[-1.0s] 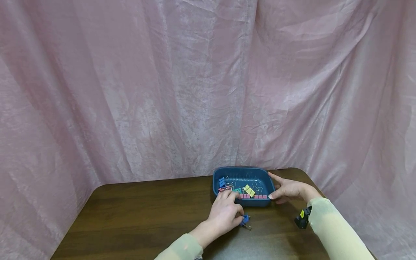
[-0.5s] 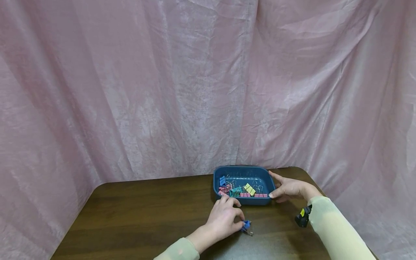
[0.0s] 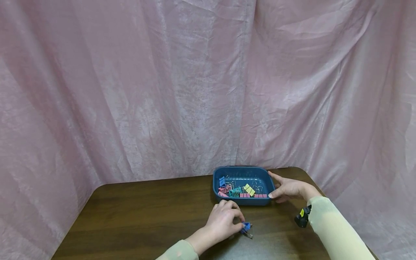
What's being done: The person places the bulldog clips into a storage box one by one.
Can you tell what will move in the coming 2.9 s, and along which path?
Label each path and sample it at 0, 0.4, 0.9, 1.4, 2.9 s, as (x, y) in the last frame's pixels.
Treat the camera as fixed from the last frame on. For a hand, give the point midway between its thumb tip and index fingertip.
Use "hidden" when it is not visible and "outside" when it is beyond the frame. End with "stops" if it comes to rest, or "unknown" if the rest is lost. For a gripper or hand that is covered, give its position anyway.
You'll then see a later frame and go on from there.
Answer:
blue bulldog clip: (247, 227) (246, 227) (245, 226) (242, 217) (236, 191)
left hand: (241, 223) (241, 222) (240, 220) (238, 213) (231, 188)

